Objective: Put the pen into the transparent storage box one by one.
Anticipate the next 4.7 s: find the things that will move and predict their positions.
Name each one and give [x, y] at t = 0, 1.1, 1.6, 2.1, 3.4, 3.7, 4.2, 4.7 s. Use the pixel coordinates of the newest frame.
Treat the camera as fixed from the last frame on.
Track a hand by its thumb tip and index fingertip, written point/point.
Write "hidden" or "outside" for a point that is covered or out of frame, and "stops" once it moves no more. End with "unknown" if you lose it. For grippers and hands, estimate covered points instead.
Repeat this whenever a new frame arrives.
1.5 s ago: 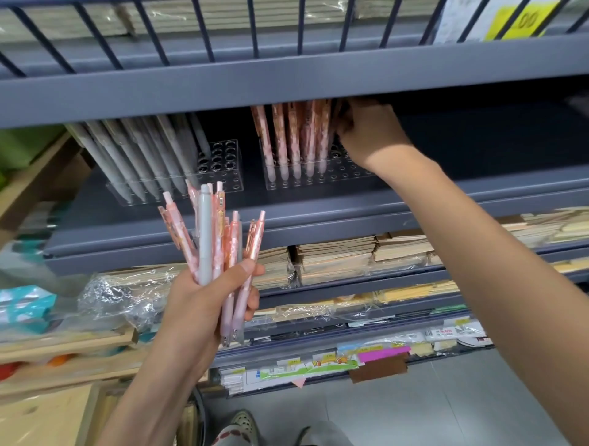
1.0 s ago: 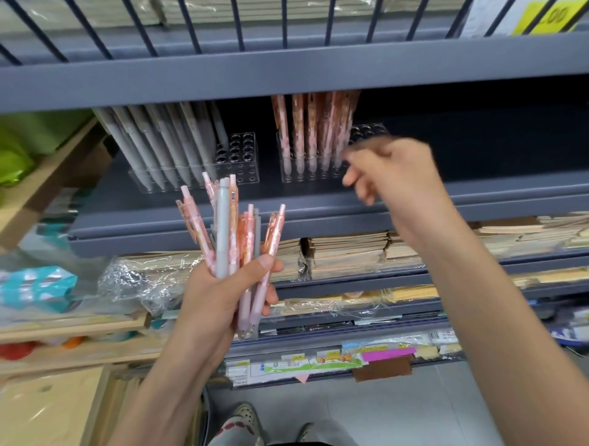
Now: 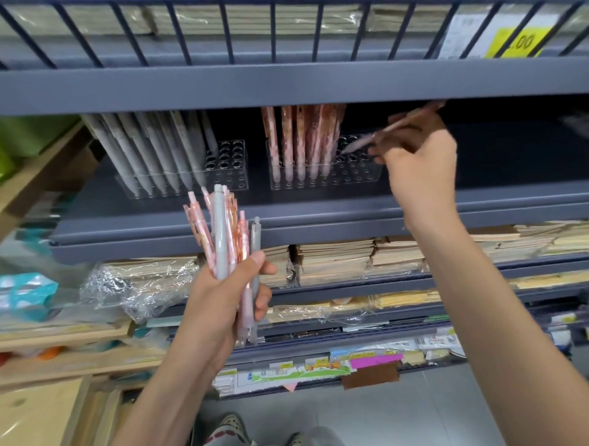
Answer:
bunch of pink and grey pens: [230, 256] [221, 255] [193, 252] [136, 262] [131, 271] [184, 269] [208, 263] [190, 263]
grey pen: [255, 271] [258, 269] [255, 221] [235, 127] hidden hidden hidden hidden
pink patterned pen: hidden hidden hidden [169, 266] [178, 270] [250, 223] [393, 128] [346, 138]
pink patterned pen: hidden hidden hidden hidden [157, 295] [207, 291] [228, 288] [212, 289]
light grey pen: [222, 246] [214, 246] [186, 248] [125, 256] [122, 266] [180, 260] [203, 254] [184, 257]
pink patterned pen: [208, 246] [199, 245] hidden hidden [102, 268] [161, 259] [189, 253] [167, 254]
left hand: [263, 254]/[259, 250] [260, 262]/[258, 255] [234, 255]/[227, 249] [163, 250]/[170, 264] [165, 263]/[174, 259] [227, 266]/[223, 266] [228, 250]/[237, 258] [211, 253]/[219, 268]
right hand: [384, 146]/[389, 128] [278, 210]/[277, 215] [260, 198]/[254, 196] [232, 135]/[222, 132] [184, 225]/[188, 236] [240, 232]/[242, 232] [387, 146]/[384, 129] [348, 139]/[352, 132]

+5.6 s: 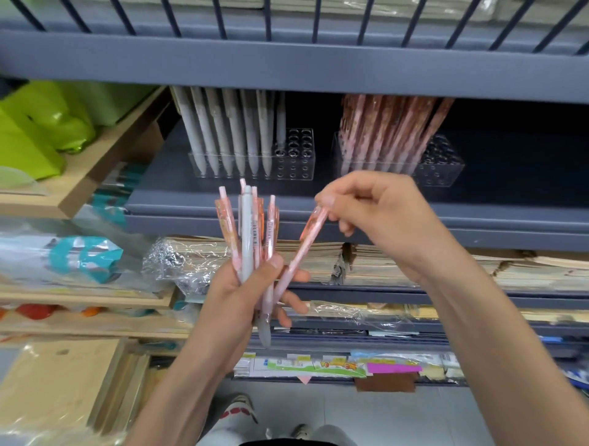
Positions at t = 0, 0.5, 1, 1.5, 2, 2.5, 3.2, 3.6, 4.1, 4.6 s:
bunch of pink and grey pens: [250, 253] [270, 236] [336, 233] [364, 234] [370, 233] [380, 236] [367, 243] [354, 251] [354, 262] [379, 265]
pink patterned pen: [301, 250] [340, 216] [520, 142] [426, 129] [413, 133] [441, 130] [441, 130] hidden hidden hidden
pink patterned pen: [270, 253] [289, 232] [362, 230] [390, 226] [400, 229] [413, 234] [496, 120] [435, 124] [433, 127] hidden
pink patterned pen: hidden hidden hidden hidden [370, 214] [377, 216] [375, 224] [367, 231] [377, 245] [412, 243]
pink patterned pen: hidden hidden hidden hidden [372, 225] [381, 230] [370, 236] [360, 243] [363, 251] [392, 254]
light grey pen: [247, 246] [267, 228] [332, 228] [357, 229] [363, 228] [373, 232] [360, 235] [348, 244] [349, 256] [376, 260]
pink patterned pen: [233, 244] [253, 223] [319, 223] [346, 227] [353, 227] [362, 231] [349, 233] [336, 242] [335, 253] [364, 258]
left hand: [278, 256]/[287, 255] [304, 238]/[306, 245] [362, 236]/[365, 239] [391, 228]/[391, 238] [397, 227]/[397, 235] [409, 233]/[408, 240] [388, 233]/[385, 238] [383, 242]/[376, 244] [385, 258]/[386, 265] [413, 262]/[414, 266]
right hand: [323, 201]/[318, 203] [331, 218]/[330, 221] [498, 149]/[518, 137] [444, 116]/[431, 122] [429, 116]/[424, 100] [466, 139]/[456, 142] [526, 117]/[520, 116] [447, 116]/[446, 116] [449, 125]/[446, 133] [424, 222]/[423, 231]

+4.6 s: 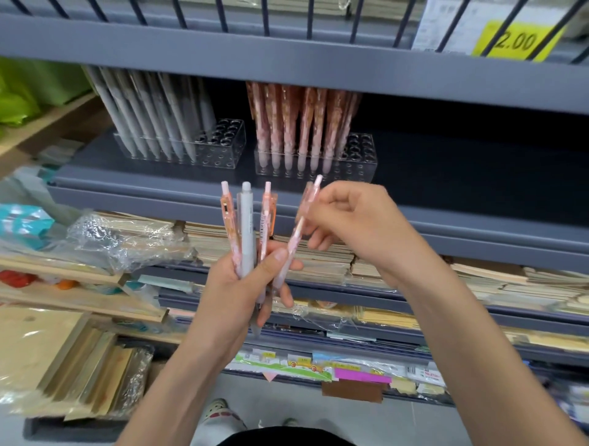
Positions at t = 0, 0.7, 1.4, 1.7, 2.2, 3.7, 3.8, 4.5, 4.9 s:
bunch of pink and grey pens: [249, 248] [233, 251] [226, 262] [238, 260] [252, 253] [242, 264] [237, 260] [161, 223] [121, 210]
pink patterned pen: [296, 232] [362, 128] [348, 129] hidden hidden hidden hidden hidden hidden
pink patterned pen: [264, 239] [262, 244] [263, 252] [276, 255] [381, 149] hidden hidden hidden hidden
grey pen: hidden [242, 279] [236, 290] [251, 289] [264, 285] [256, 283] [251, 280] [206, 192] [220, 107]
light grey pen: [247, 243] [231, 243] [223, 253] [238, 252] [255, 246] [243, 258] [239, 255] [155, 217] [109, 204]
pink patterned pen: [234, 239] [219, 240] [211, 250] [226, 249] [244, 242] [231, 252] [228, 250] [156, 219] [116, 206]
left hand: [281, 248]/[290, 254] [259, 244]/[265, 256] [253, 255]/[262, 270] [266, 252]/[280, 274] [282, 247]/[277, 254] [269, 265]/[272, 263] [264, 261]/[269, 260] [179, 226]/[192, 222] [130, 212]/[148, 209]
right hand: [300, 211]/[302, 220] [374, 116]/[373, 123] [368, 127]/[364, 104] [298, 222]/[297, 221] [412, 126]/[407, 128] [268, 229]/[270, 234] [265, 235]/[267, 238] [200, 194]/[205, 195] [219, 115]/[232, 121]

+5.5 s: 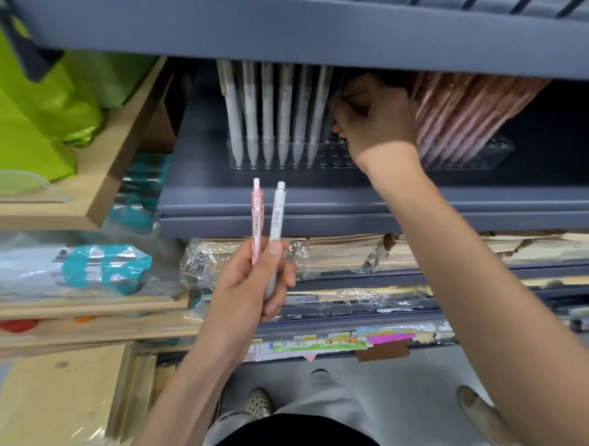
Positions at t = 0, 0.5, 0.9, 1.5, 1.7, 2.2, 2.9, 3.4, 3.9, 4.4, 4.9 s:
bunch of pink and grey pens: [266, 239] [278, 227] hidden hidden hidden hidden hidden hidden hidden hidden hidden
light grey pen: [275, 239] [286, 227] [321, 190] [359, 106] [341, 112] [335, 118] [340, 117] stops
pink patterned pen: [257, 235] [272, 222] [283, 216] [282, 215] [282, 216] [286, 215] [412, 200] outside [507, 100] [474, 105] [480, 104]
left hand: [276, 243]/[291, 252] [277, 229]/[301, 230] [290, 224]/[316, 230] [283, 216]/[303, 243] [276, 218]/[305, 242] [275, 230]/[307, 237] [406, 214]/[416, 199] [441, 189]/[423, 183] [436, 191]/[426, 178] [439, 189]/[426, 177] [435, 190]/[420, 176]
right hand: [338, 101]/[338, 100] [305, 170]/[304, 179] [326, 172]/[336, 170] [366, 97]/[373, 98] [349, 91]/[352, 100] [338, 105]/[340, 107] [424, 181]/[420, 176] outside [539, 81]/[506, 102] [492, 94]/[490, 67] [493, 102]/[489, 76]

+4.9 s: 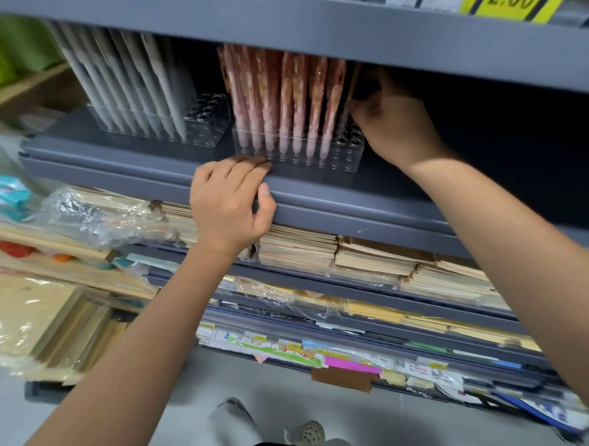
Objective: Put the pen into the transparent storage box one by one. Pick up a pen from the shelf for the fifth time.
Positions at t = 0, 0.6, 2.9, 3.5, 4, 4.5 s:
left hand: [260, 176]/[265, 163] [191, 272]/[211, 273] unknown
right hand: [351, 99]/[362, 75] [401, 302]/[386, 302] outside outside outside outside

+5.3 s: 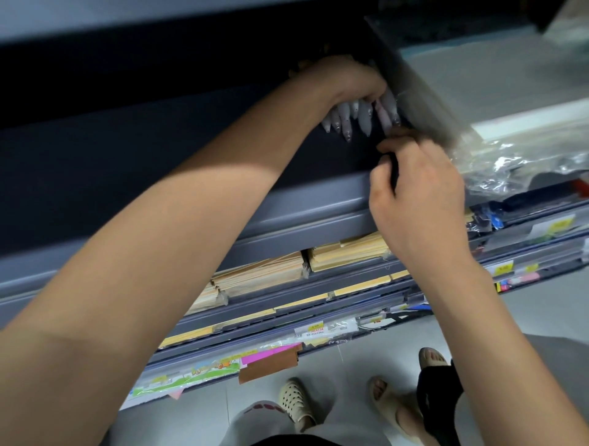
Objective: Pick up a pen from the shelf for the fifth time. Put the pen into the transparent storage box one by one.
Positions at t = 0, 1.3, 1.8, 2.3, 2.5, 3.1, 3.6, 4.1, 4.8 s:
bunch of mostly grey pens: [342, 94] [311, 95] [285, 103] [172, 184] [62, 331] outside hidden outside outside
grey pen: hidden [356, 102] [349, 101] [354, 103] [294, 170] outside outside outside outside
left hand: [370, 96]/[360, 110] [339, 95]/[318, 109] [310, 78]/[304, 103] [217, 155]/[211, 170] [132, 272]/[133, 265] outside unknown
right hand: [390, 158]/[387, 147] [360, 113]/[377, 125] [354, 108]/[374, 114] [394, 149]/[388, 160] [334, 232]/[326, 230] outside outside outside outside

